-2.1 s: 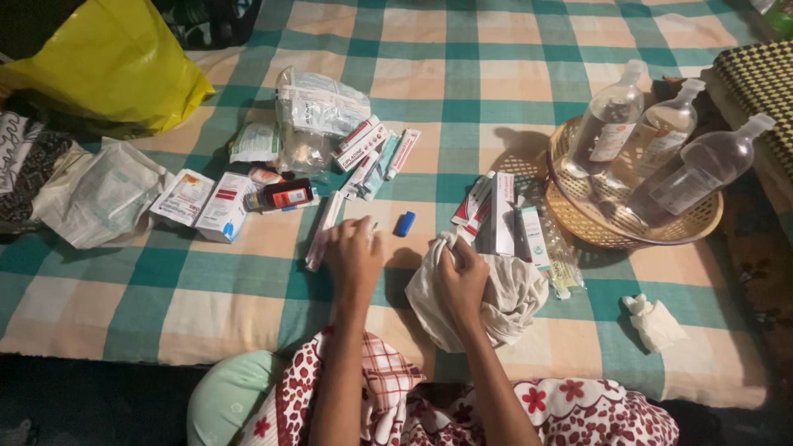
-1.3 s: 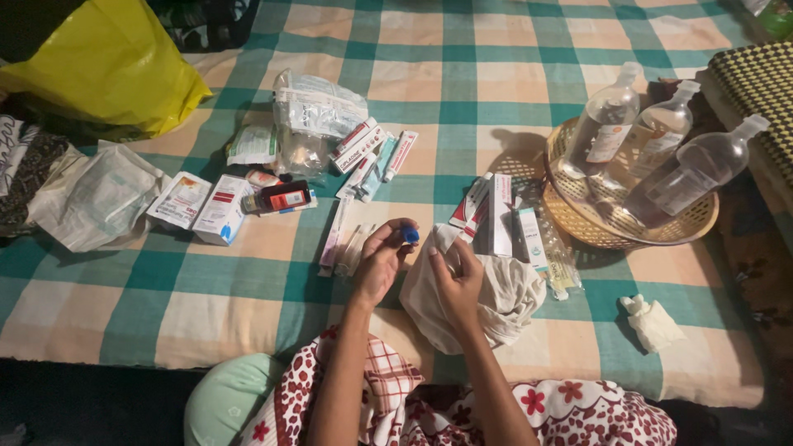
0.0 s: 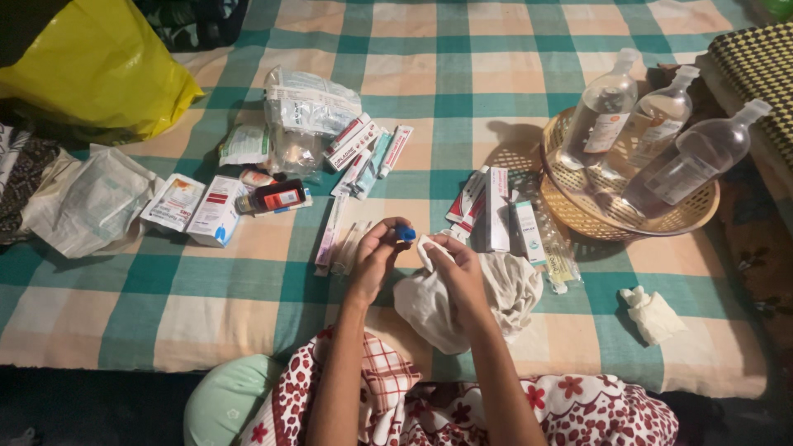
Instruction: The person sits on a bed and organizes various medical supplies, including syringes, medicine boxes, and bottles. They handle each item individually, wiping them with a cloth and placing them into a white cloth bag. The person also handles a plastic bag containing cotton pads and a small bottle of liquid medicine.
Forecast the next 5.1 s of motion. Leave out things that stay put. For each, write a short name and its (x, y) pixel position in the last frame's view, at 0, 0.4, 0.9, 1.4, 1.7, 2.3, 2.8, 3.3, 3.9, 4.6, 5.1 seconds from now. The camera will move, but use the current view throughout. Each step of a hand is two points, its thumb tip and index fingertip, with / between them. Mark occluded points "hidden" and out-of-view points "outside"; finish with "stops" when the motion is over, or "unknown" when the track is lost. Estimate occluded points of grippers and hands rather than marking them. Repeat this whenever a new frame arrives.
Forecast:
left hand: (398, 233)/(408, 225) (403, 236)/(413, 237) (399, 234)/(410, 233) (401, 234)/(411, 236) (395, 231)/(403, 229) (402, 234)/(413, 229) (398, 236)/(411, 228) (415, 244)/(417, 223) (407, 239)/(410, 212) (411, 246)/(419, 217) (397, 234)/(407, 213)
right hand: (429, 248)/(424, 244) (429, 252)/(429, 243) (421, 248)/(422, 246) (431, 248)/(432, 249) (417, 255)/(418, 243) (430, 250)/(434, 245) (426, 252)/(430, 242) (428, 253)/(436, 240) (438, 245)/(438, 229) (426, 258)/(421, 239) (423, 256)/(419, 240)

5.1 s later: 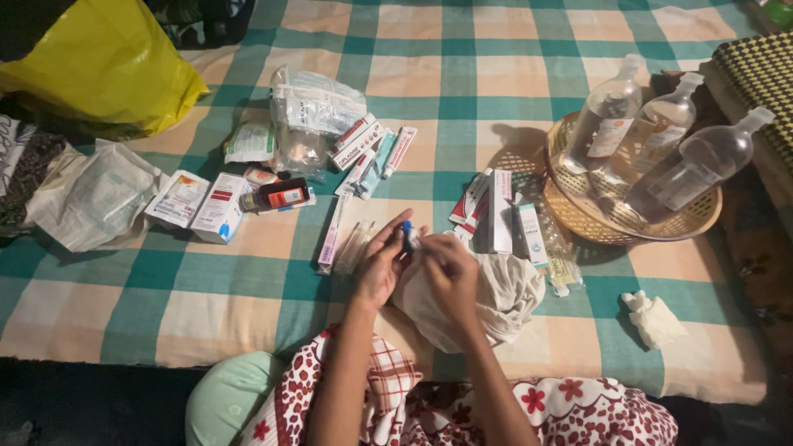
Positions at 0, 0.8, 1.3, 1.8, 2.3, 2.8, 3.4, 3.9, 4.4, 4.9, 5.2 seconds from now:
small blue cap: (406, 232) (408, 231) (409, 232) (409, 233) (428, 244) (363, 223) hidden hidden hidden hidden hidden
glass thermometer: (359, 248) (359, 248) (359, 248) (359, 248) (359, 248) (359, 248) (361, 239) (377, 251) (384, 242) (383, 263) (388, 260)
clear plastic thermometer case: (347, 247) (347, 247) (347, 247) (347, 247) (347, 247) (351, 243) (356, 238) (370, 245) (342, 229) (335, 229) (342, 228)
left hand: (400, 234)/(410, 214) (400, 236)/(411, 217) (423, 246)/(434, 231) (400, 234)/(418, 221) (421, 249)/(427, 230) (363, 227)/(368, 211) (370, 251)/(355, 238) (383, 248)/(378, 251) (341, 223)/(351, 219) (328, 219)/(332, 218) (346, 220)/(345, 215)
right hand: (426, 256)/(422, 240) (415, 262)/(413, 249) (439, 246)/(442, 234) (417, 264)/(417, 250) (430, 249)/(432, 237) (433, 252)/(444, 230) (399, 275)/(398, 261) (387, 277)/(389, 262) (410, 265)/(405, 256) (422, 285)/(414, 271) (420, 278)/(413, 265)

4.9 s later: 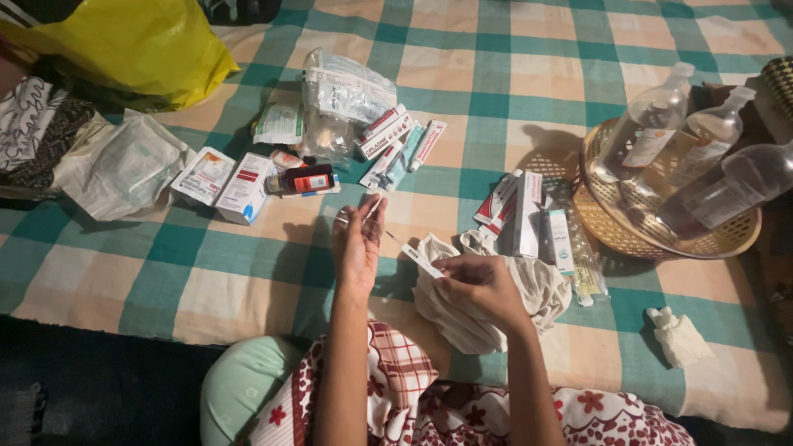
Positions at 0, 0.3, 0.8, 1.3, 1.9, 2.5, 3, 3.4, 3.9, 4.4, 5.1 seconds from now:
glass thermometer: (418, 258) (423, 256) (426, 235) (427, 232) (424, 233) (426, 232) (424, 230) stops
clear plastic thermometer case: (359, 218) (368, 217) (399, 218) (409, 223) (406, 220) (408, 220) (405, 220) (409, 221) (404, 218) stops
left hand: (352, 207)/(355, 206) (371, 209)/(370, 205) (401, 220)/(409, 201) (405, 222)/(389, 185) (400, 220)/(386, 185) (400, 220)/(386, 186) (396, 220)/(377, 181) (399, 221)/(384, 184) (409, 225)/(376, 180) (401, 221)/(378, 190) (403, 222)/(376, 182)
right hand: (445, 282)/(437, 267) (443, 275)/(436, 260) (453, 252)/(448, 246) (452, 249)/(450, 243) (456, 254)/(448, 244) (459, 252)/(451, 240) (460, 250)/(453, 239) (459, 251)/(452, 239) (454, 250)/(454, 243) stops

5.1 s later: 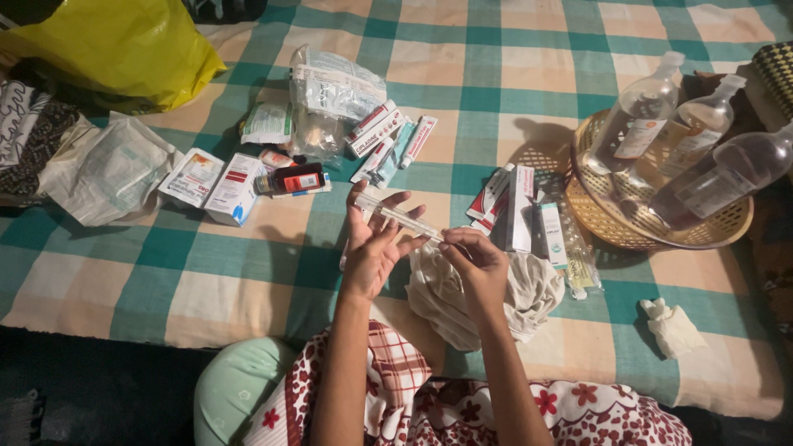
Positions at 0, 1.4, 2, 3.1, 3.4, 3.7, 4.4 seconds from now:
glass thermometer: (410, 223) (436, 224) (432, 223) stops
clear plastic thermometer case: (393, 214) (364, 206) (367, 207) (366, 207) (366, 207) (366, 207) (377, 210)
left hand: (394, 220)/(366, 180) (362, 213)/(328, 178) stops
right hand: (446, 249)/(449, 242) (480, 239)/(484, 227) (478, 239)/(482, 227) (477, 241)/(481, 228) (477, 241)/(480, 230) (477, 241)/(480, 230) (470, 243)/(472, 233)

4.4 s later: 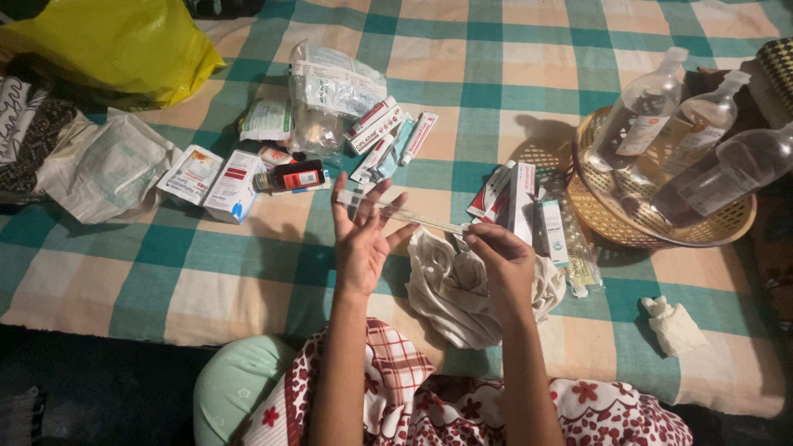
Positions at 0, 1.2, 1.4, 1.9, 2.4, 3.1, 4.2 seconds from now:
small blue cap: hidden hidden hidden (439, 252) (446, 263) (446, 234) (444, 233)
glass thermometer: (428, 222) (402, 219) (400, 219) (369, 210) (378, 212) (389, 215) (397, 217)
clear plastic thermometer case: (377, 208) (392, 214) (392, 215) (363, 210) (373, 211) (383, 214) (392, 216)
left hand: (372, 211)/(345, 174) (378, 211)/(367, 182) (393, 218)/(368, 184) (369, 212)/(332, 190) (379, 212)/(344, 189) (389, 217)/(356, 186) (402, 218)/(372, 188)
right hand: (471, 241)/(473, 230) (441, 245)/(444, 234) (440, 245)/(442, 234) (434, 276)/(428, 265) (441, 269)/(462, 240) (448, 245)/(453, 227) (445, 246)/(449, 228)

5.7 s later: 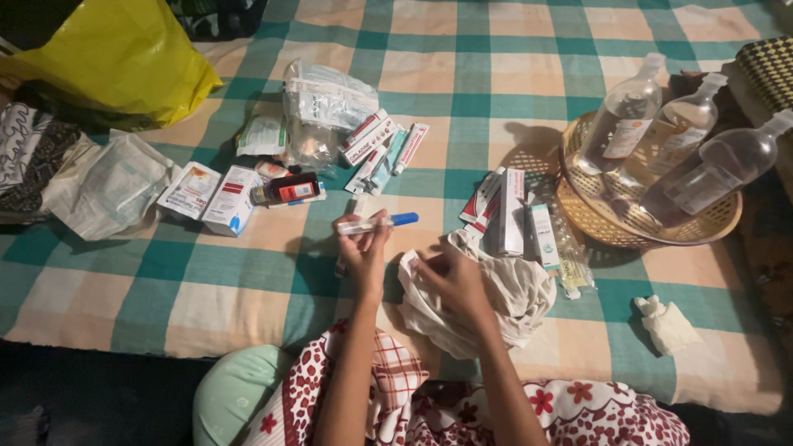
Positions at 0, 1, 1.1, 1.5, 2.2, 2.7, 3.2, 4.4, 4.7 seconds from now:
small blue cap: (404, 219) (451, 220) (428, 204) (426, 213) stops
glass thermometer: (372, 224) (416, 230) (420, 230) (412, 243) hidden hidden hidden hidden hidden
clear plastic thermometer case: (365, 225) (431, 239) (419, 233) (411, 247) hidden hidden hidden hidden hidden
long slim pink and white box: (348, 235) (348, 235) (348, 235) (352, 229) (428, 240) (425, 230) (426, 232) (434, 236) (433, 235)
left hand: (384, 223)/(362, 218) (419, 250)/(422, 228) (407, 252)/(409, 226) (354, 244)/(342, 223) (422, 251)/(423, 232) (404, 245)/(410, 224) (408, 246)/(410, 225) (418, 251)/(422, 231) (418, 251)/(422, 232)
right hand: (416, 266)/(428, 251) (426, 248)/(424, 233) (411, 259)/(405, 240) (433, 250)/(434, 241) (449, 243)/(449, 226) (408, 265)/(404, 248) (413, 263)/(409, 247) (444, 241)/(450, 232) (433, 246)/(436, 238)

